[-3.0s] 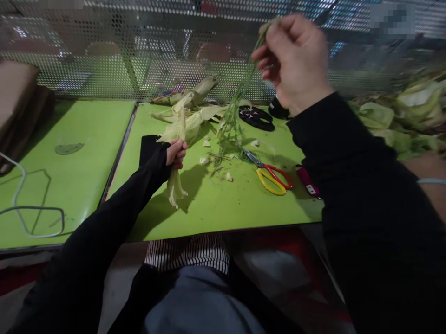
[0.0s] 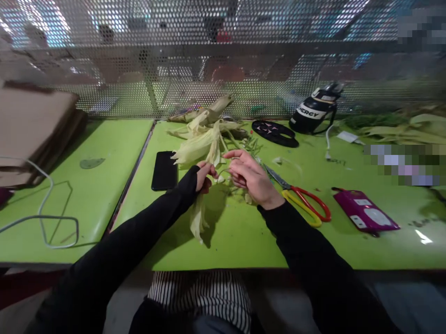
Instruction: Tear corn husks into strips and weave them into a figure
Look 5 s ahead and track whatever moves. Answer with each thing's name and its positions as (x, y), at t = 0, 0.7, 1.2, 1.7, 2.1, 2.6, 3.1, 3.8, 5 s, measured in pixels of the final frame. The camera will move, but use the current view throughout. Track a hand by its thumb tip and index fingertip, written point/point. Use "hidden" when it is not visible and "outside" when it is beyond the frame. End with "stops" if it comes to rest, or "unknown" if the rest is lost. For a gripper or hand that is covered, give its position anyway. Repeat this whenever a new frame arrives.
pale corn husk bundle: (202, 190) (199, 213) (200, 192) (214, 182) (205, 182) (215, 185) (208, 183) (212, 176) (231, 169)
short strand of green twine: (223, 169) (231, 182) (213, 171) (220, 175) (216, 171) hidden hidden hidden (228, 171)
left hand: (210, 164)/(212, 170) (229, 190)/(230, 202) (213, 166)/(209, 173) (220, 182)/(218, 184) (214, 167)/(212, 170) (233, 169)/(226, 180) (222, 157)/(215, 166) (217, 160)/(214, 163) (232, 174)/(219, 166)
right hand: (227, 163)/(224, 159) (234, 170)/(233, 174) (215, 175)/(214, 178) (224, 170)/(224, 177) (219, 174)/(218, 181) (228, 164)/(229, 165) (207, 177)/(220, 174) (218, 169)/(220, 171) (235, 169)/(232, 171)

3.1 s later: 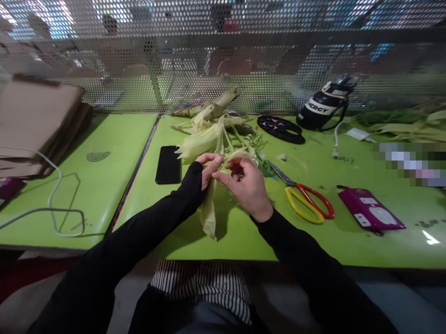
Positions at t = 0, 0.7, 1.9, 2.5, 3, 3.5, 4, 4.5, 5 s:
pale corn husk bundle: (213, 178) (217, 171) (236, 163) (221, 191) (224, 191) (223, 188) (223, 192) (217, 189) (219, 189)
short strand of green twine: hidden hidden (233, 165) (226, 183) (222, 193) (223, 195) (225, 198) (223, 196) (221, 195)
left hand: (227, 152)/(219, 161) (222, 155)/(219, 158) (237, 168)/(224, 160) (222, 185)/(213, 185) (227, 196)/(218, 195) (217, 196)/(221, 197) (225, 197)/(221, 198) (226, 192)/(215, 194) (224, 193)/(214, 194)
right hand: (212, 171)/(224, 169) (223, 164)/(225, 166) (240, 164)/(237, 166) (228, 204)/(218, 198) (224, 196)/(222, 193) (226, 190)/(225, 195) (224, 191)/(231, 190) (223, 202)/(219, 200) (217, 198)/(218, 193)

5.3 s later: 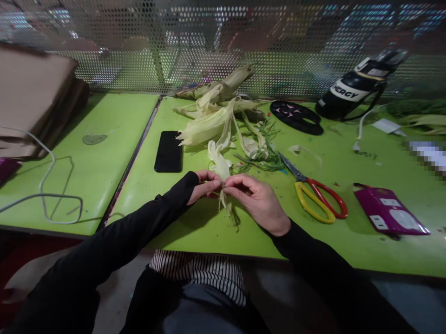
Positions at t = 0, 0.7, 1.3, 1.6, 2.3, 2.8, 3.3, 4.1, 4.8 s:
pale corn husk bundle: (224, 182) (225, 180) (222, 174) (218, 173) (217, 181) (226, 178) (229, 183) (227, 192) (229, 188)
left hand: (226, 183)/(217, 182) (227, 186)/(222, 187) (221, 174)/(212, 177) (216, 170)/(209, 175) (222, 181)/(209, 186) (227, 179)/(218, 186) (226, 178)/(216, 185) (229, 198)/(219, 197) (227, 201)/(220, 199)
right hand: (223, 188)/(224, 188) (227, 185)/(227, 187) (230, 183)/(229, 184) (241, 183)/(240, 186) (224, 194)/(221, 198) (237, 176)/(238, 180) (224, 198)/(228, 204) (229, 199)/(233, 201) (231, 195)/(226, 193)

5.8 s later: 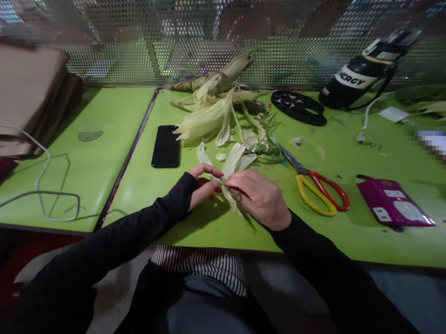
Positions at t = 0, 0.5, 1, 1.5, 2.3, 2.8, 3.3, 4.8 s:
left hand: (225, 185)/(220, 178) (224, 194)/(217, 174) (228, 193)/(222, 178) (224, 178)/(218, 180) (235, 207)/(226, 201) (228, 187)/(217, 183) (229, 189)/(214, 186) (224, 190)/(214, 178)

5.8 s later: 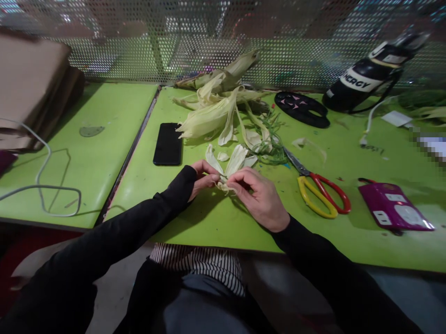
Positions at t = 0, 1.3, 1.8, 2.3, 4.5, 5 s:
pale corn husk bundle: (225, 176) (232, 172) (221, 161) (218, 161) (219, 191) (217, 193)
red and yellow handled scissors: (313, 182) (313, 178) (301, 195) (280, 224) hidden hidden
left hand: (224, 174)/(212, 176) (230, 173)/(223, 169) (211, 154)/(204, 142) (210, 157)/(213, 145) (203, 204)/(214, 202) (210, 203)/(206, 205)
right hand: (227, 182)/(229, 187) (319, 195)/(336, 198) unknown

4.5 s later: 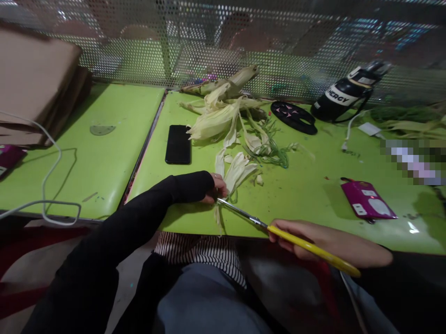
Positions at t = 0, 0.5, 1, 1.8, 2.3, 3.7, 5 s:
pale corn husk bundle: (226, 188) (225, 189) (227, 191) (231, 187) (232, 187) (232, 188) (271, 143)
red and yellow handled scissors: hidden hidden (283, 238) (285, 236) hidden (303, 207) (369, 202)
left hand: (212, 200)/(222, 199) (219, 199)/(216, 201) (214, 210)/(216, 204) (223, 199)/(229, 190) (235, 196)/(228, 196) (231, 181)/(224, 181) (269, 137)/(258, 137)

